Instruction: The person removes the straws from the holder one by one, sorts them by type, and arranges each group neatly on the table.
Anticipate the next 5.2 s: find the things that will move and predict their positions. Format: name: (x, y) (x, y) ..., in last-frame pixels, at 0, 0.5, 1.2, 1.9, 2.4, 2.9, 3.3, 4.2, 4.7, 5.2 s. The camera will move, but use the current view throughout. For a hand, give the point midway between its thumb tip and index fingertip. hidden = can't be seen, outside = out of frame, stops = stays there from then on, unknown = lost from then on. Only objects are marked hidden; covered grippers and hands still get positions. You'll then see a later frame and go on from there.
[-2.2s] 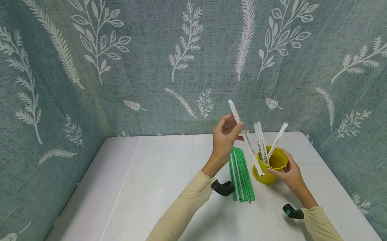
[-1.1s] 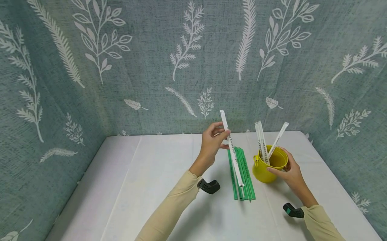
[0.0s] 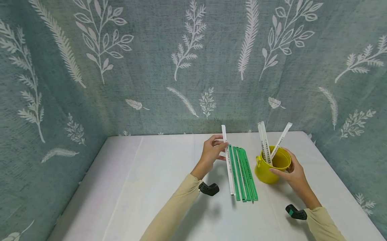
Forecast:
white paper-wrapped straw: (228, 160) (227, 164) (227, 167) (229, 170) stops
left hand: (221, 139) (222, 144) (220, 148) (222, 153) (221, 155) (223, 154) (225, 150) (237, 142) (244, 138) (253, 137)

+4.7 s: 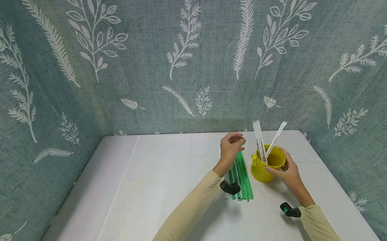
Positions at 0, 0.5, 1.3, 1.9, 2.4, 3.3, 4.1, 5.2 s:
white paper-wrapped straw: (258, 142) (258, 142) (258, 142) (259, 141) (256, 136) (249, 137) (235, 149) (223, 159)
left hand: (239, 137) (249, 136) (252, 139) (252, 137) (248, 130) (238, 126) (226, 132) (217, 139)

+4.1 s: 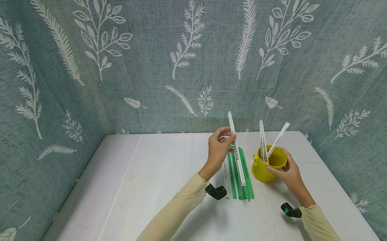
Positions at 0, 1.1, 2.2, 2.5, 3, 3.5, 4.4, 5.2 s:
white paper-wrapped straw: (236, 149) (223, 157) (215, 163) (215, 165) (217, 166) (217, 168) (220, 168) (221, 165)
left hand: (228, 132) (219, 138) (212, 147) (211, 150) (211, 153) (212, 155) (213, 156) (213, 152)

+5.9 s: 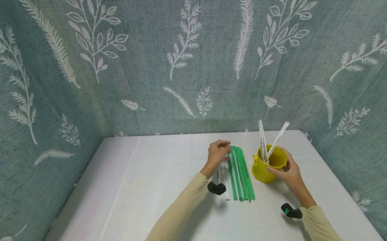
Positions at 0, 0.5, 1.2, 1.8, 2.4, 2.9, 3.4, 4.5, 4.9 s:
white paper-wrapped straw: (262, 141) (262, 141) (262, 141) (262, 141) (262, 140) (259, 138) (257, 136) (248, 130) (238, 134)
left hand: (225, 145) (237, 140) (250, 136) (255, 136) (255, 136) (252, 133) (250, 129) (237, 117) (229, 119)

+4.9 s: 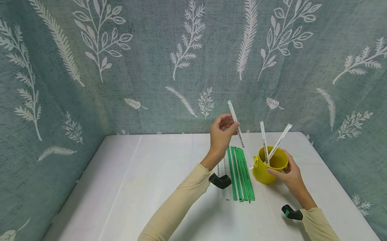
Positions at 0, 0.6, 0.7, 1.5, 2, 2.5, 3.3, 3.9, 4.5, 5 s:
white paper-wrapped straw: (239, 135) (226, 145) (223, 146) (212, 158) (208, 164) (210, 169) (212, 174) (216, 171) stops
left hand: (231, 120) (219, 126) (217, 127) (206, 138) (204, 146) (206, 151) (206, 155) (209, 149) (222, 142) (237, 137)

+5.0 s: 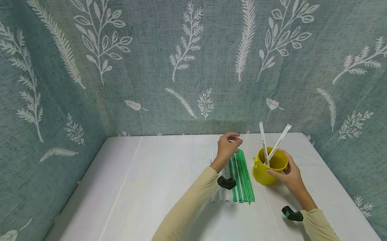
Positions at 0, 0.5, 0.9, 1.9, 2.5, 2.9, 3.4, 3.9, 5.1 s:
white paper-wrapped straw: (264, 144) (264, 144) (264, 144) (261, 142) (257, 139) (256, 137) (247, 136) (237, 140) (220, 156)
left hand: (236, 138) (249, 137) (256, 136) (254, 133) (249, 127) (243, 123) (234, 120) (226, 122) (212, 134)

